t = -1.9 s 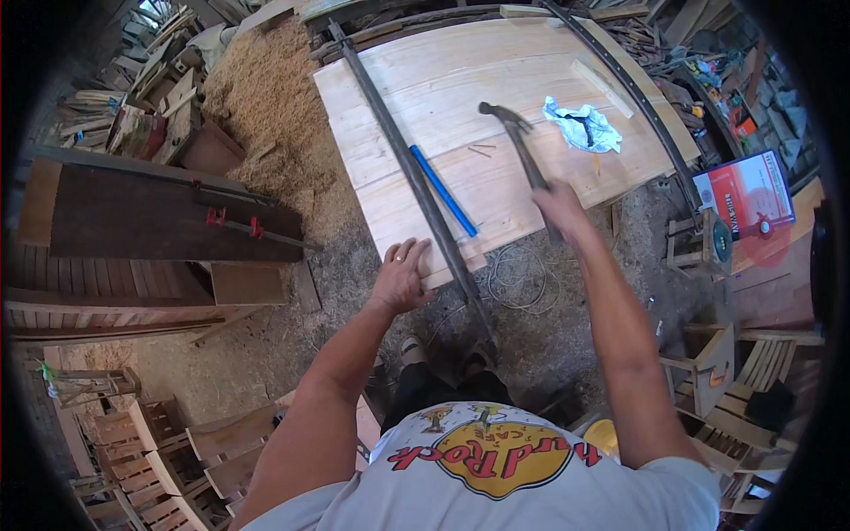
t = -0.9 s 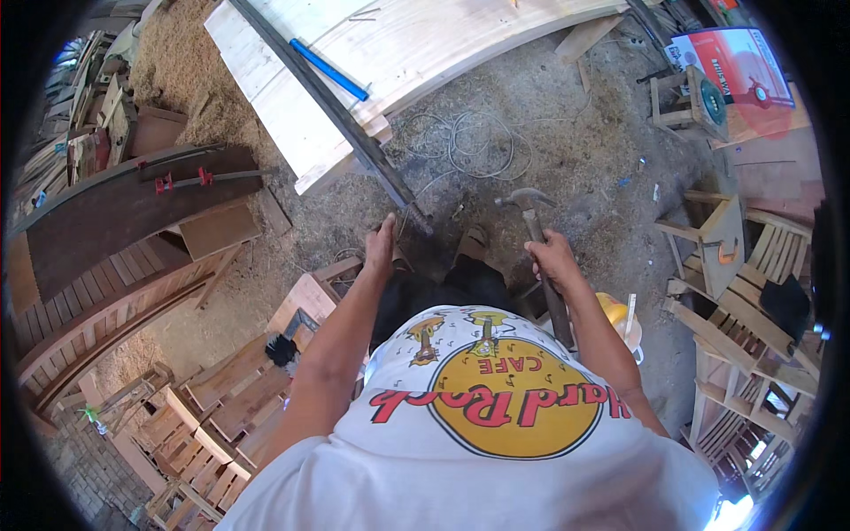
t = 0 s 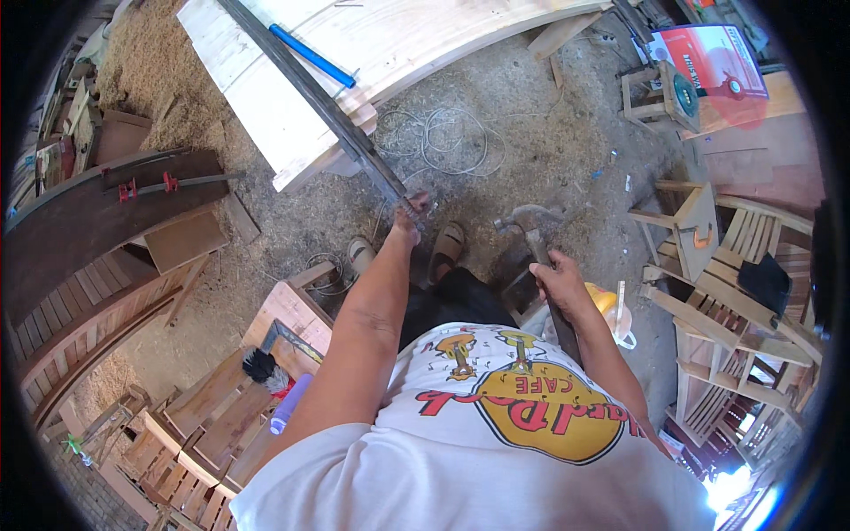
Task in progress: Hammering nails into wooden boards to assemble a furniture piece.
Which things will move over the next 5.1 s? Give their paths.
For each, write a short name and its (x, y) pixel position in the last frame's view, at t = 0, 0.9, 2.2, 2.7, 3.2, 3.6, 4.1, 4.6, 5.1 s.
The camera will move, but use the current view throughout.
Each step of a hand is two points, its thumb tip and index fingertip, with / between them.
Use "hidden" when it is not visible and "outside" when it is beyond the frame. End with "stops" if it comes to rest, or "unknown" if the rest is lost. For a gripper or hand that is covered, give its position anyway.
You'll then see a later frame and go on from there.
claw hammer: (547, 272) (546, 256) (564, 243) (517, 267) (450, 284) (509, 274) (512, 277) (509, 269) (511, 247)
long dark metal bar clamp: (319, 100) (309, 103) (298, 95) (308, 90) (304, 88) (295, 83) (300, 84) (296, 76) (287, 90)
left hand: (423, 192)/(423, 191) (380, 207)/(400, 204) (409, 220)/(415, 204) (397, 213)/(400, 220) (386, 203)/(418, 201) (338, 221)/(345, 223) (391, 248)/(382, 251) (370, 262)/(358, 269) (383, 255)/(365, 251)
right hand: (533, 266)/(538, 268) (523, 252)/(532, 254) (531, 230)/(544, 238) (497, 256)/(512, 248) (460, 279)/(475, 264) (492, 267)/(506, 262) (491, 277)/(504, 271) (490, 274)/(500, 271) (489, 242)/(497, 240)

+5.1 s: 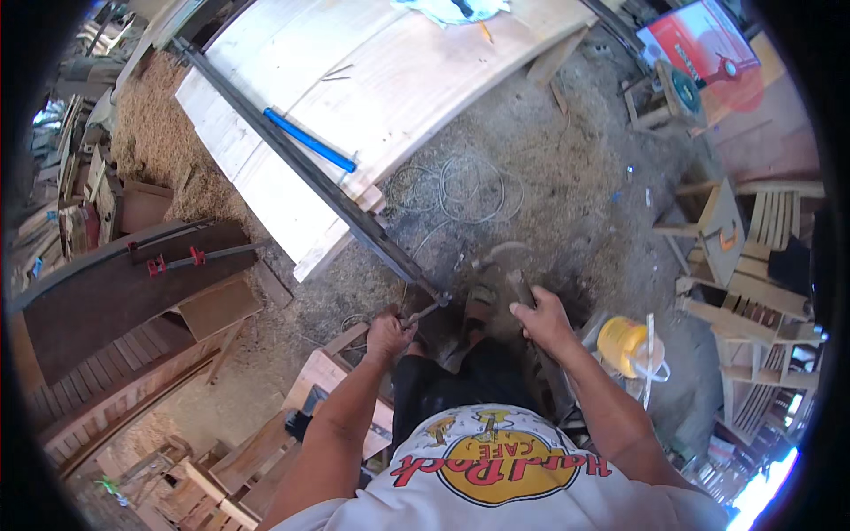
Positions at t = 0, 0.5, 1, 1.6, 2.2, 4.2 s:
claw hammer: (534, 312) (484, 86) (448, 94) stops
long dark metal bar clamp: (303, 170) (335, 160) (334, 174) (359, 167) (311, 168) (312, 140)
left hand: (417, 321)/(399, 317) (438, 297)/(423, 293) (406, 295)/(410, 301) (419, 257)/(427, 263) (421, 256)/(435, 261) (386, 350)/(389, 344)
right hand: (514, 306)/(523, 301) (452, 65)/(457, 54) (444, 266)/(452, 277) (425, 304)/(437, 281) (436, 302)/(441, 282) (359, 391)/(365, 379)

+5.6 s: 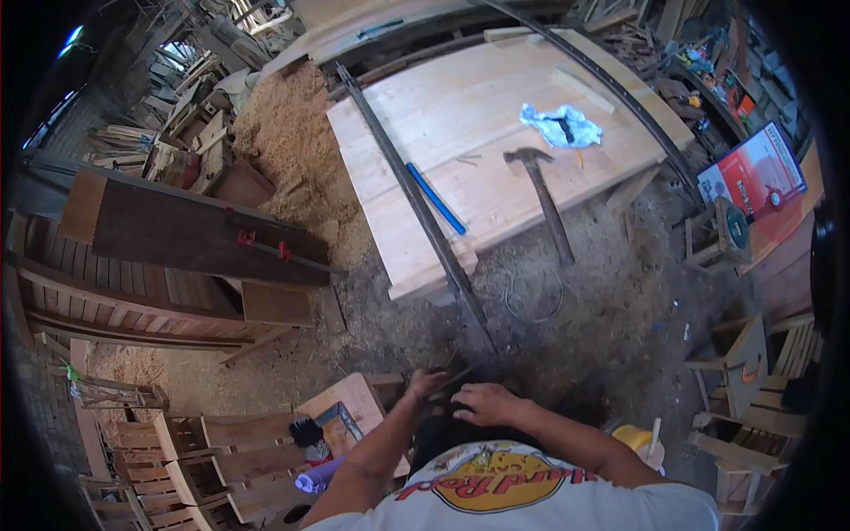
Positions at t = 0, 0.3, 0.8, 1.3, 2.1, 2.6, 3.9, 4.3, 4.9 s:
claw hammer: (546, 202) (546, 202) (537, 196) (545, 167) stops
long dark metal bar clamp: (409, 192) (397, 202) (404, 193) (404, 193) (404, 193) (396, 181) (432, 152) (431, 159) (444, 192)
blue pipe: (436, 198) (436, 198) (436, 198) (436, 198) (489, 148) (502, 156) stops
left hand: (447, 373)/(448, 372) (355, 419)/(353, 426) (377, 356)/(359, 338) (398, 203)/(392, 216) (397, 204)/(386, 195) (389, 190)/(377, 179) (433, 137)/(424, 140) (435, 145)/(432, 150) (415, 196)/(418, 192)
right hand: (458, 416)/(457, 402) (494, 364)/(495, 356) (557, 243)/(579, 237) (569, 200)/(581, 191) (502, 172)/(507, 166) (467, 319)/(484, 316) (497, 310)/(510, 318) (521, 310)/(532, 315) (501, 304)/(515, 311)

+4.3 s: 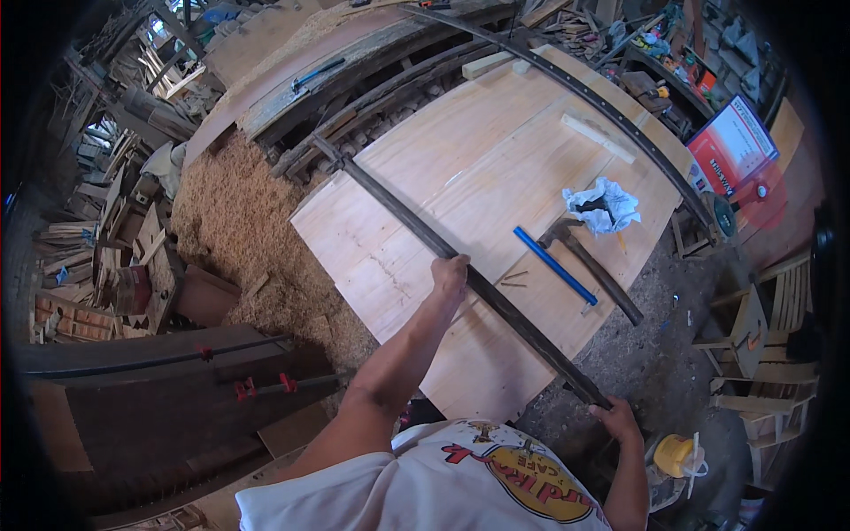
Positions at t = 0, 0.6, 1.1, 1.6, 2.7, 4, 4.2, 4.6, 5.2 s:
long dark metal bar clamp: (458, 265) (482, 303) (471, 288) (473, 268) (398, 212) stops
thin wooden shim: hidden hidden hidden hidden (311, 190) (294, 204) (340, 179) (347, 163) (351, 140)
left hand: (466, 255)/(467, 264) (470, 336)/(471, 330) (470, 347)/(467, 349) (447, 312)/(445, 302) (318, 204)/(310, 199) (312, 207)/(308, 206) (347, 204)/(339, 199) (334, 192)/(339, 192) (331, 142)/(339, 152)
right hand: (593, 412)/(599, 408) (574, 411)/(582, 407) (575, 410)/(582, 405) (590, 414)/(603, 407) (416, 286)/(415, 274) (382, 225)/(391, 206) (344, 205)/(353, 202) (363, 188)/(364, 193) (386, 141)/(387, 142)

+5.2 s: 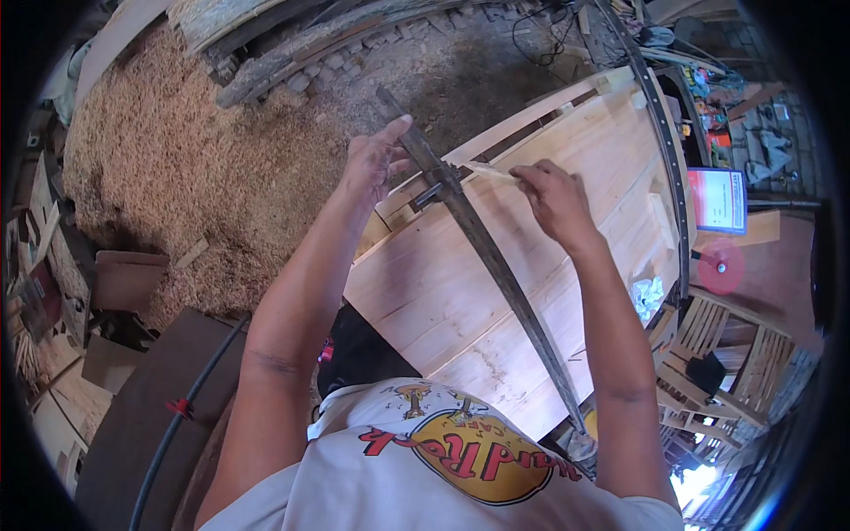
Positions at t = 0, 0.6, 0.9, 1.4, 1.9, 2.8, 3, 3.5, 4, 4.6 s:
long dark metal bar clamp: (494, 263) (498, 250) (501, 249) (493, 244) (493, 243) (498, 251) (485, 247) (479, 271) stops
thin wooden shim: (494, 174) (485, 155) (492, 159) (472, 168) (466, 166) (484, 174) (484, 174) hidden hidden hidden
left hand: (411, 120)/(410, 134) (429, 120)/(419, 142) (428, 112)/(417, 133) (421, 110)/(412, 129) (425, 117)/(415, 145) (430, 116)/(425, 132) (425, 116)/(418, 139) (401, 179)/(382, 158) (518, 423)/(506, 424) (538, 414)/(540, 414)
right hand: (528, 182)/(519, 174) (519, 156)/(507, 153) (505, 170)/(496, 163) (482, 178)/(475, 168) (476, 179)/(475, 173) (511, 208)/(512, 195) (518, 254)/(521, 244) (559, 356)/(566, 347) (537, 445)/(541, 440) (539, 454)/(541, 451)

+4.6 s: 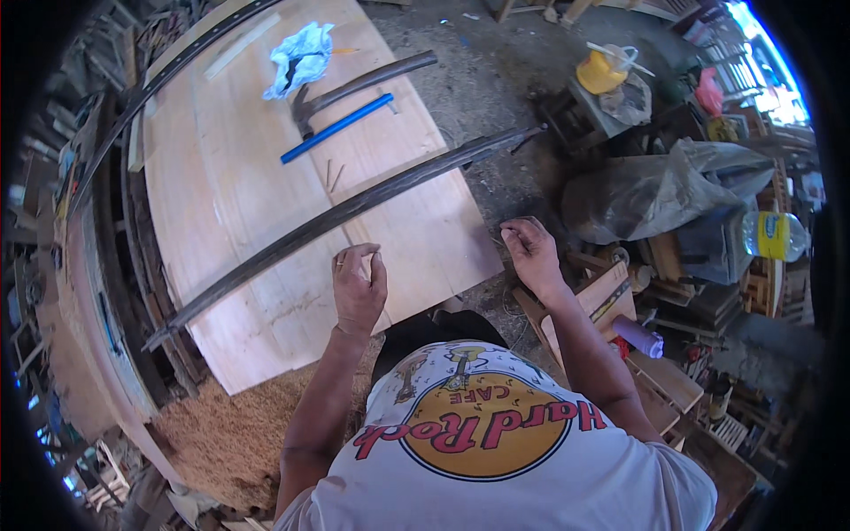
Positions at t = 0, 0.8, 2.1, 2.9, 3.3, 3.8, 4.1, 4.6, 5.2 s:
short thick wooden block: hidden (443, 206) (443, 206) (434, 226) (418, 218) (464, 215) (472, 211) (461, 209) (451, 209)
left hand: (377, 257)/(377, 255) (429, 147)/(414, 139) (495, 221)/(498, 206) (488, 223)/(468, 205) (468, 236)/(458, 213) (490, 220)/(486, 213) (492, 199)/(493, 194) (458, 133)/(453, 126) (471, 116)/(465, 114)
right hand: (509, 233)/(507, 228) (545, 216)/(542, 213) (491, 272)/(489, 271) (451, 245)/(449, 252) (431, 229)/(431, 230) (483, 238)/(482, 248) (490, 226)/(486, 232) (481, 222)/(471, 226) (469, 223)/(456, 227)

